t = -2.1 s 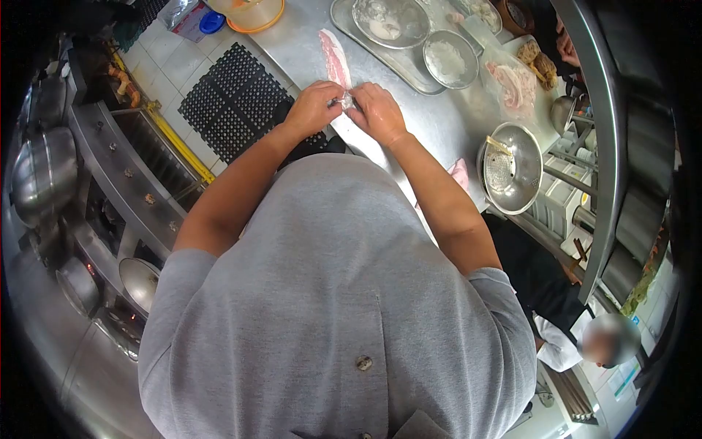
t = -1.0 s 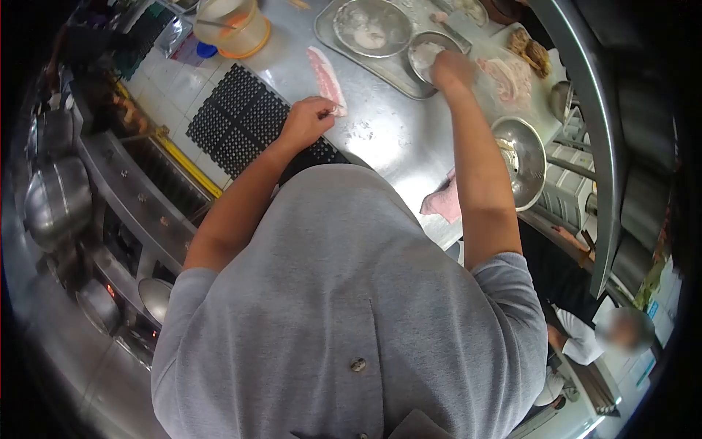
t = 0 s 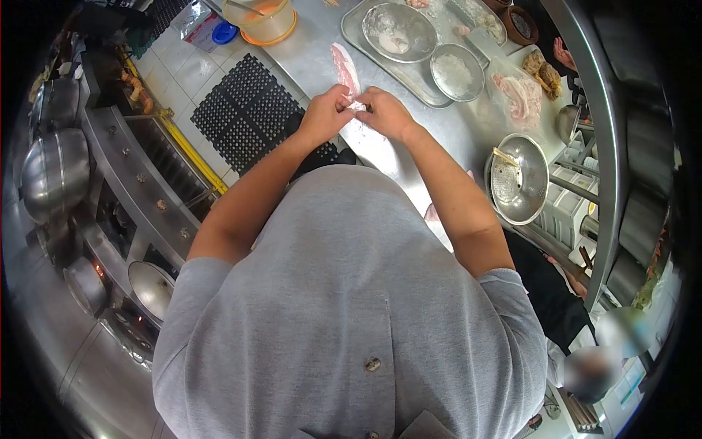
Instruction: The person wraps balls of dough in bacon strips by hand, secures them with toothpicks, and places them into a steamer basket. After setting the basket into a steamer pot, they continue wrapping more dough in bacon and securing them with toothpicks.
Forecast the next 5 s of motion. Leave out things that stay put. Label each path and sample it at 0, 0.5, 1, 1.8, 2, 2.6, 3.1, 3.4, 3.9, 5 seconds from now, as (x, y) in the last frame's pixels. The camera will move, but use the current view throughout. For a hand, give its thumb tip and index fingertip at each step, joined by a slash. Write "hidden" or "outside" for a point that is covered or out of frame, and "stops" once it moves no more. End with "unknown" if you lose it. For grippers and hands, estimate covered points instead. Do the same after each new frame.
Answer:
raw bacon strip: (347, 76) (346, 74) (347, 75) (348, 77) (349, 80) (348, 77) (349, 76) (348, 71) (349, 72) (351, 93)
left hand: (352, 110)/(351, 102) (350, 108)/(351, 104) (349, 113)/(350, 96) (350, 112)/(351, 98) (352, 115)/(353, 101) (351, 109)/(352, 97) (347, 104)/(347, 94) (350, 99)/(353, 88) (350, 98)/(354, 86) (351, 108)/(350, 102)
right hand: (359, 114)/(355, 104) (360, 115)/(359, 105) (361, 112)/(355, 100) (360, 113)/(358, 99) (358, 117)/(358, 104) (362, 113)/(361, 101) (360, 102)/(359, 93) (361, 98)/(358, 90) (359, 98)/(358, 87) (364, 115)/(357, 101)

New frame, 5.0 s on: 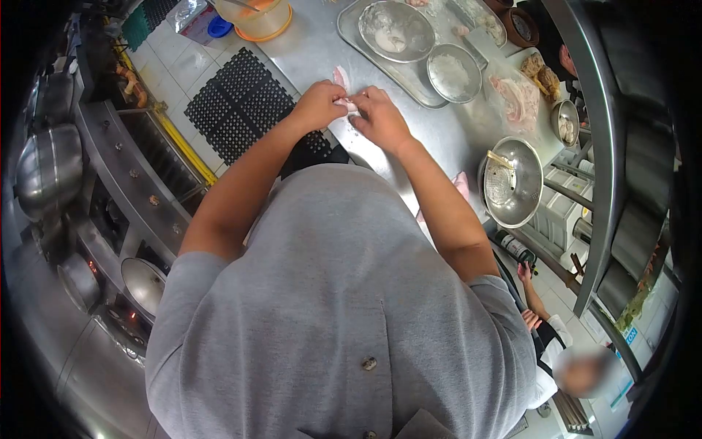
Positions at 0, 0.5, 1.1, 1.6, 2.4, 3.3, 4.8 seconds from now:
raw bacon strip: (344, 92) (343, 91) (343, 88) (341, 85) (339, 70) (285, 70) (346, 89)
left hand: (344, 108)/(344, 101) (341, 105)/(342, 93) (338, 103)/(341, 90) (338, 90)/(336, 80) (340, 70)/(338, 63) (295, 82)/(286, 58) (344, 97)/(350, 78)
right hand: (357, 115)/(351, 101) (351, 109)/(346, 93) (350, 103)/(346, 90) (347, 93)/(343, 78) (344, 84)/(343, 63) (301, 60)/(305, 73) (367, 84)/(369, 84)

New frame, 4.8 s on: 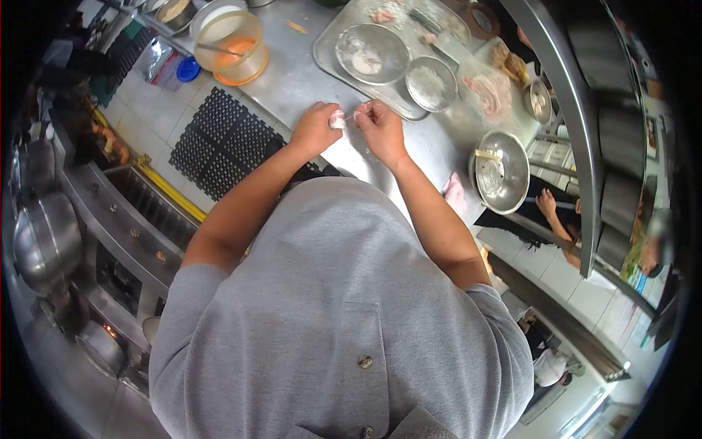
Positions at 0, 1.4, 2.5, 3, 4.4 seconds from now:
raw bacon strip: (337, 120) (317, 96) outside hidden hidden
left hand: (337, 128)/(338, 108) (312, 95)/(320, 82) outside (289, 113)/(290, 114) (326, 111)/(328, 112)
right hand: (357, 113)/(358, 112) (408, 147)/(409, 152) (435, 170)/(429, 174) (425, 78)/(422, 76) (495, 99)/(496, 94)

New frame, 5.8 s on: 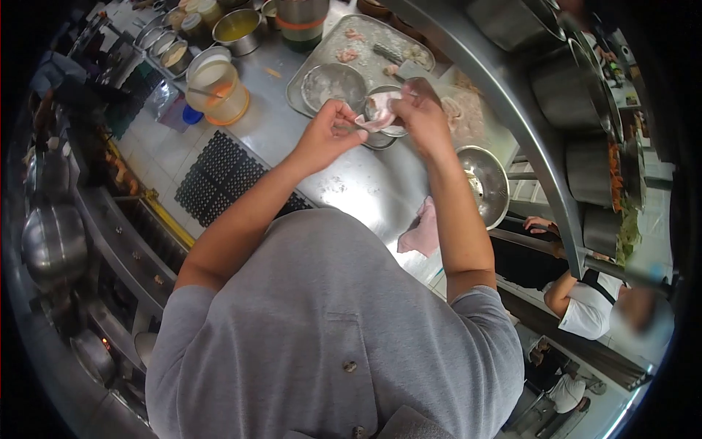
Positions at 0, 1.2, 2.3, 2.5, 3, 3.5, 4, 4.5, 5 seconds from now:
raw bacon strip: (378, 112) (306, 164) (288, 135) (296, 144) (289, 140) stops
raw bacon strip: hidden hidden hidden hidden hidden hidden hidden (363, 135) (349, 180)
clear plastic bag of bacon: (461, 115) (461, 115) (461, 115) (461, 115) (461, 115) (441, 115) (454, 117) stops
left hand: (362, 135)/(352, 116) (291, 153)/(289, 151) (297, 145)/(282, 126) (299, 147)/(279, 125) (302, 148)/(280, 119) (302, 148)/(280, 119) (321, 134)/(308, 110) (359, 149)/(361, 145) (345, 177)/(342, 169)
right hand: (393, 101)/(396, 91) (318, 174)/(323, 174) (307, 164)/(318, 159) (314, 172)/(325, 167) (438, 109)/(439, 112) (458, 116)/(465, 104) (484, 108)/(484, 97) (387, 130)/(384, 126) (346, 157)/(340, 167)

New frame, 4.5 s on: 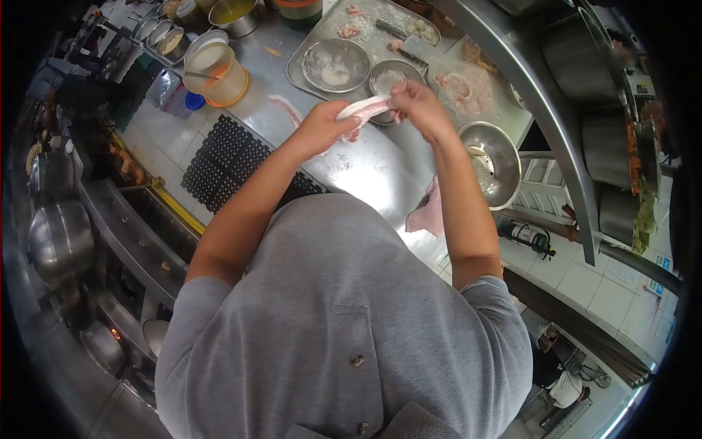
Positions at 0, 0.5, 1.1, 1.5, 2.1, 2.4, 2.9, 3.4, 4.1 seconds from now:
raw bacon strip: (365, 109) (354, 156) (331, 133) (315, 150) (306, 132) stops
left hand: (362, 122)/(364, 119) (348, 153)/(345, 144) (327, 128)/(333, 130) (299, 138)/(299, 134) (289, 112)/(289, 107) (288, 109)/(286, 103) (290, 124)/(289, 114) (278, 105)/(278, 100) (287, 106)/(285, 100)
right hand: (391, 103)/(388, 99) (350, 133)/(344, 143) (332, 137)/(337, 146) (332, 165)/(337, 172) (321, 153)/(329, 153) stops

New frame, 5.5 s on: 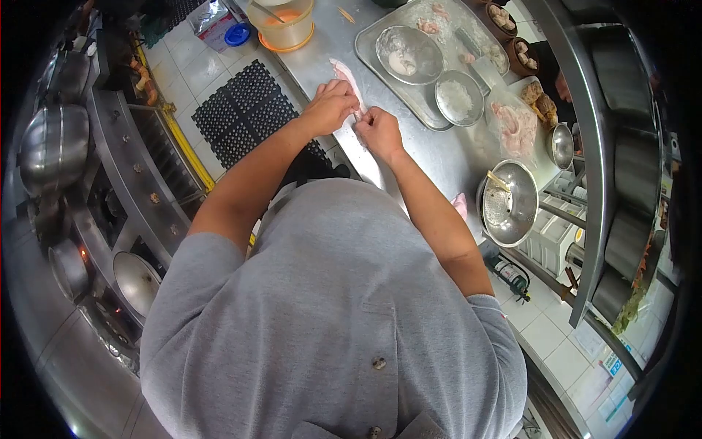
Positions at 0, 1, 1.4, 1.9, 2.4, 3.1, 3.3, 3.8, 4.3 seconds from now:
raw bacon strip: (352, 88) (359, 105) (358, 96) (356, 99) (362, 106) (356, 96) stops
small floured dough piece: hidden hidden hidden hidden hidden (391, 65) (392, 63) (369, 86) (359, 128)
left hand: (350, 113)/(356, 108) (355, 110)/(353, 104) (357, 113)/(356, 93) (348, 85)/(344, 65) (355, 102)/(355, 81) (331, 106)/(330, 89) (341, 105)/(342, 89) (368, 91)/(372, 77) (356, 129)/(360, 120)
right hand: (360, 124)/(363, 127) (369, 132)/(364, 127) (374, 144)/(368, 130) (372, 149)/(368, 133) (377, 152)/(374, 134) (402, 69)/(403, 69) (399, 65)/(404, 65) (391, 106)/(395, 100) (377, 139)/(373, 134)

